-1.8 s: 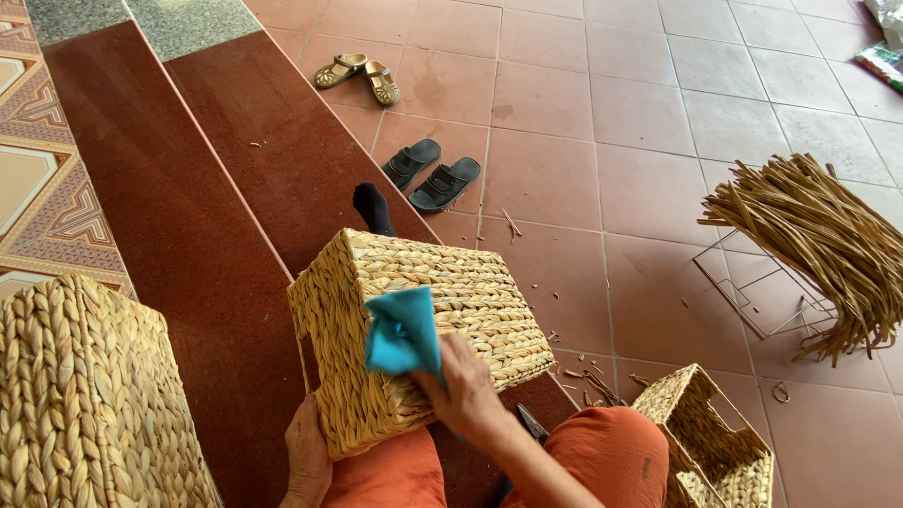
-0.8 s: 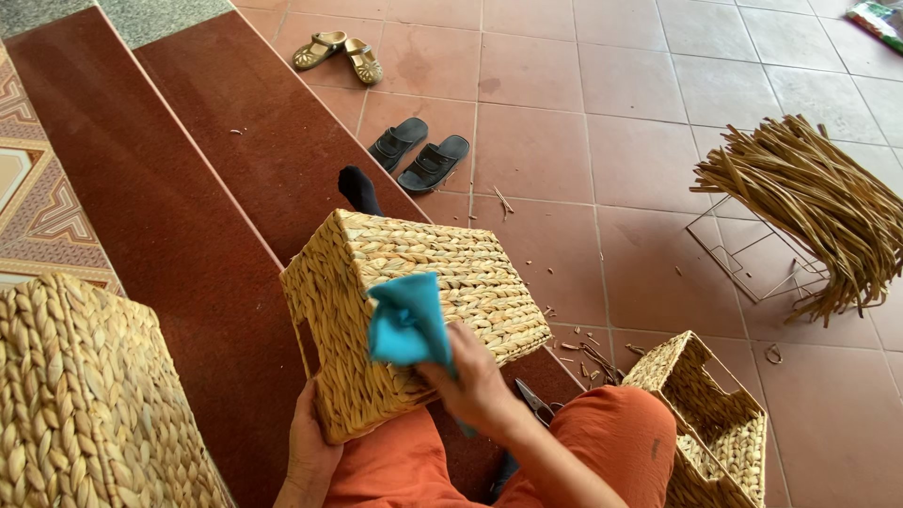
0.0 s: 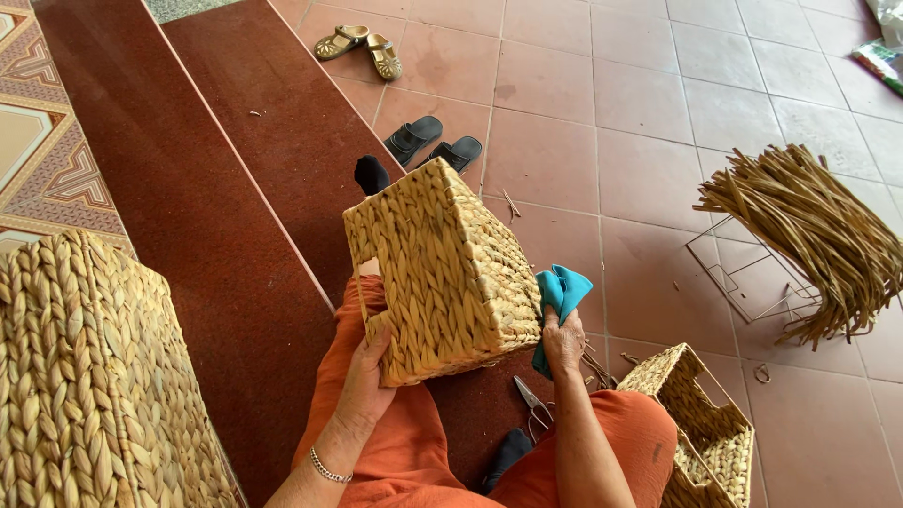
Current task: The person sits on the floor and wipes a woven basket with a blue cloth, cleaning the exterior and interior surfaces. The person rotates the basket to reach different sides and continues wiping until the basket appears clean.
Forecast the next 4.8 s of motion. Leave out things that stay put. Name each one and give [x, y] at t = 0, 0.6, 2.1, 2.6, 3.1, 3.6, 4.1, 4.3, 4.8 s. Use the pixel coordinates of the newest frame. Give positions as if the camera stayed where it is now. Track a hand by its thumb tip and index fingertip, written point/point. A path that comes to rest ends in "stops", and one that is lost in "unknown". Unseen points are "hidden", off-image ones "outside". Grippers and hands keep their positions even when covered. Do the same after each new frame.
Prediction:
rectangular woven basket: [440, 275] [526, 260] [505, 268] [500, 264] [493, 263] [501, 265] [500, 258] [507, 252] [510, 264]
blue cloth: [560, 299] [531, 293] [517, 186] [502, 195] [485, 221] [513, 177] [497, 244] [481, 306] [543, 157]
left hand: [380, 324]/[401, 315] [468, 263]/[491, 278] [443, 251]/[469, 269] [438, 252]/[466, 268] [425, 247]/[460, 267] [444, 255]/[470, 267] [441, 252]/[470, 268] [445, 249]/[469, 272] [449, 251]/[475, 264]
right hand: [545, 290]/[559, 286] [547, 331]/[552, 291] [523, 212]/[523, 173] [523, 222]/[524, 186] [502, 253]/[495, 213] [535, 199]/[533, 166] [519, 276]/[515, 233] [507, 343]/[502, 300] [555, 186]/[563, 147]

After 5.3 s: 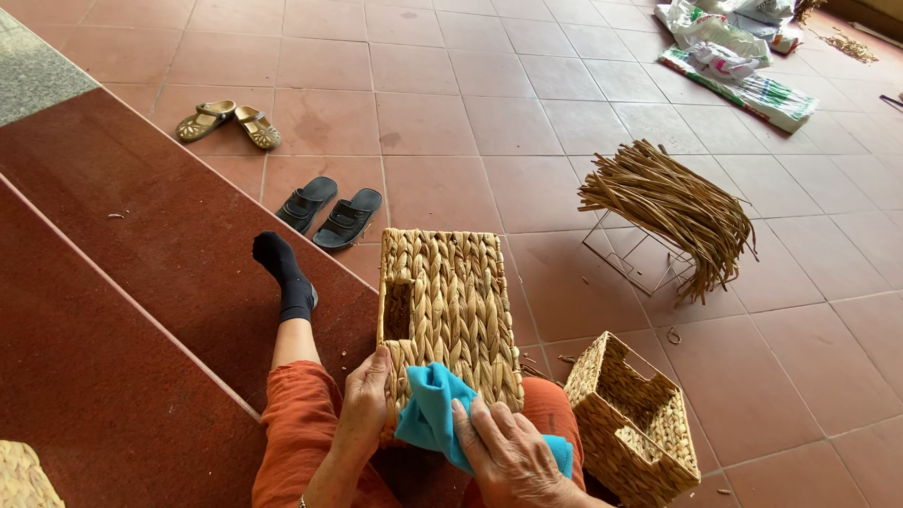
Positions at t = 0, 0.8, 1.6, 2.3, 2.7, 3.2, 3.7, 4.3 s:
rectangular woven basket: [447, 327] [453, 320] [450, 329] [473, 303] [480, 299] [478, 304] [482, 305] [478, 285]
blue cloth: [440, 412] [430, 362] [455, 217] [549, 266] [554, 264] [554, 267] [561, 265] [553, 305]
left hand: [379, 346]/[408, 351] [378, 352]/[412, 360] [397, 355]/[423, 369] [421, 241]/[413, 234] [432, 237]/[426, 230] [420, 232]/[417, 229] [425, 216]/[433, 226] [435, 305]/[446, 317]
right hand: [475, 441]/[461, 398] [466, 389]/[448, 351] [459, 244]/[471, 217] [556, 274]/[546, 274] [562, 273]/[550, 272] [560, 274]/[548, 276] [568, 272]/[552, 275] [558, 312]/[549, 308]

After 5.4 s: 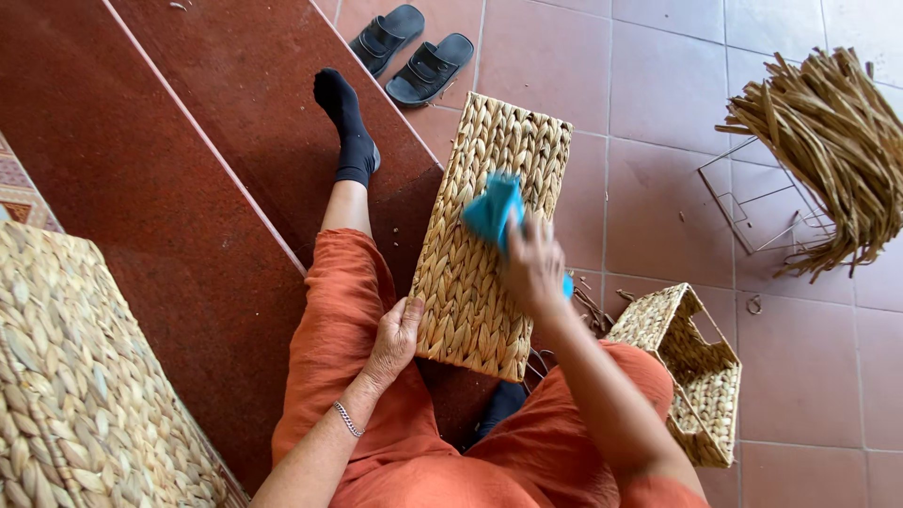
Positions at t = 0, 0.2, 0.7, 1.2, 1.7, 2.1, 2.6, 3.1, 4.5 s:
rectangular woven basket: [490, 237] [488, 225] [496, 209] [501, 227] [507, 240] [506, 241] [503, 242] [504, 244] [499, 220]
blue cloth: [498, 214] [462, 330] [524, 110] [496, 255] [526, 270] [521, 269] [517, 268] [516, 270] [524, 129]
left hand: [420, 300]/[428, 310] [420, 293]/[431, 300] [430, 276]/[430, 271] [439, 298]/[428, 291] [430, 299]/[433, 298] [435, 293]/[440, 295] [433, 288]/[445, 288] [436, 290]/[440, 292] [438, 266]/[432, 284]
right hand: [512, 241]/[507, 200] [489, 359]/[476, 320] [531, 138]/[541, 93] [508, 290]/[515, 250] [527, 303]/[541, 279] [522, 303]/[540, 275] [520, 301]/[538, 274] [518, 302]/[536, 275] [530, 148]/[538, 110]

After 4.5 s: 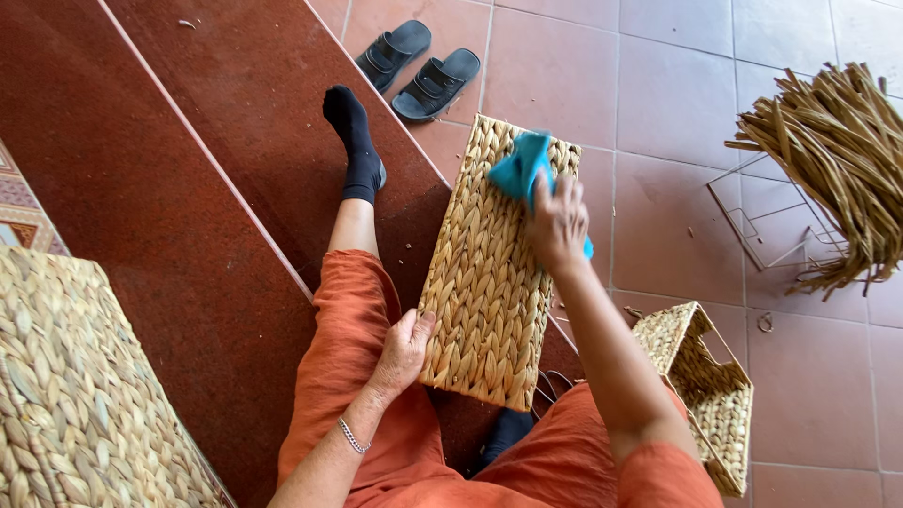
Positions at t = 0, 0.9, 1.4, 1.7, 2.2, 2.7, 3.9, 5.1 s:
rectangular woven basket: [497, 264] [512, 289] [509, 271] [511, 270] [515, 275] [517, 276] [516, 273] [549, 255]
blue cloth: [523, 171] [599, 277] [589, 284] [591, 275] [596, 279] [601, 280] [598, 278] [637, 267]
left hand: [431, 313]/[426, 331] [447, 332]/[452, 344] [485, 203]/[483, 208] [513, 225]/[475, 193] [526, 260]/[484, 181] [530, 265]/[502, 183] [490, 245]/[467, 228] [490, 202]/[499, 212]
right hand: [530, 190]/[538, 152] [584, 270]/[591, 257] [591, 263]/[579, 261] [589, 252]/[578, 255] [586, 261]/[582, 260] [590, 260]/[584, 258] [589, 263]/[583, 262] [630, 262]/[617, 252]

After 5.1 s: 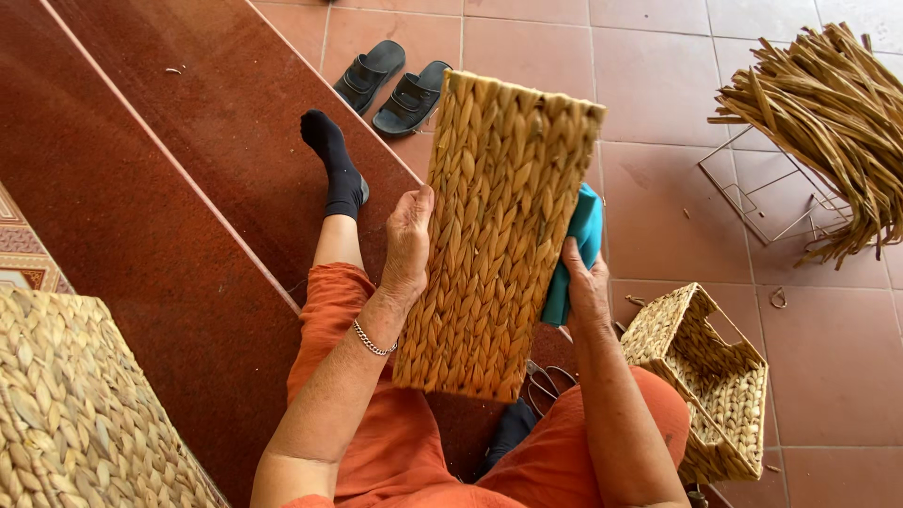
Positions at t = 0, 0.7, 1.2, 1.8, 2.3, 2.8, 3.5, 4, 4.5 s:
rectangular woven basket: [491, 237] [494, 240] [499, 300] [496, 284] [484, 291] [491, 289] [479, 274] [486, 296] [485, 282]
blue cloth: [580, 240] [600, 270] [624, 303] [485, 373] [485, 192] [482, 251] [464, 359] [506, 112] [499, 344]
left hand: [422, 190]/[438, 200] [379, 277]/[417, 269] [439, 391]/[453, 356] [428, 336]/[450, 331] [398, 332]/[436, 337] [409, 328]/[443, 330] [406, 307]/[437, 304] [410, 317]/[437, 315] [417, 309]/[443, 306]
right hand: [570, 234]/[562, 227] [597, 278]/[591, 263] [615, 342]/[605, 321] [514, 391]/[507, 348] [496, 231]/[506, 190] [509, 282]/[508, 244] [505, 387]/[489, 349] [510, 148]/[531, 104] [530, 380]/[528, 341]

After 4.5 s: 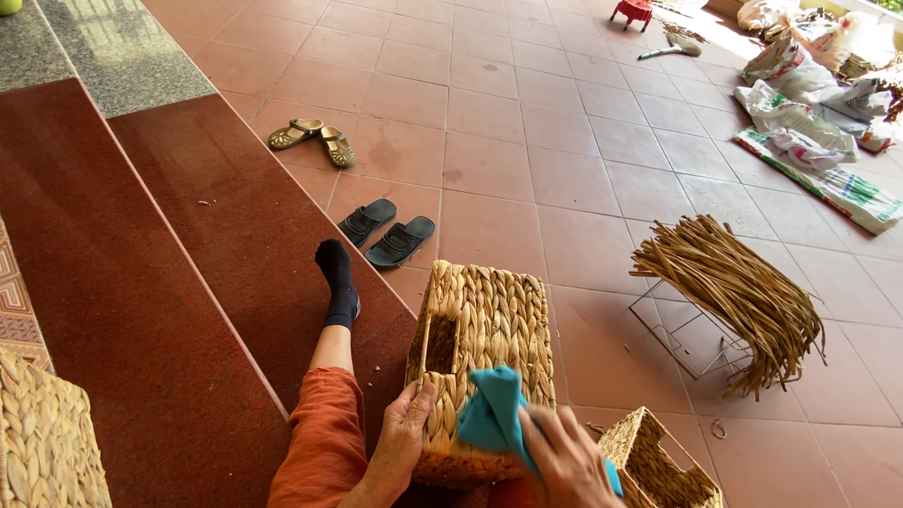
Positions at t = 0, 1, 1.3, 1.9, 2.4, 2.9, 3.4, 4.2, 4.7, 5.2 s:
rectangular woven basket: [483, 364] [490, 378] [490, 390] [397, 366] [389, 371] [380, 397] [385, 398] [379, 398] [384, 402] [389, 403]
blue cloth: [495, 413] [488, 427] [501, 309] [476, 332] [481, 360] [466, 349] [390, 357] [461, 359] [469, 368] [467, 375]
left hand: [429, 384]/[446, 387] [434, 390]/[452, 392] [423, 400]/[449, 403] [299, 396]/[326, 393] [275, 412]/[299, 406] [260, 475]/[289, 463] [267, 472]/[292, 461] [267, 470]/[292, 457] [269, 477]/[292, 462] [273, 474]/[300, 461]
right hand: [521, 448]/[520, 407] [517, 464]/[513, 418] [514, 340]/[523, 311] [471, 334]/[474, 324] [472, 358]/[478, 354] [464, 369]/[474, 358] [407, 399]/[417, 358] [457, 382]/[468, 365] [471, 392]/[480, 373] [465, 401]/[476, 386]

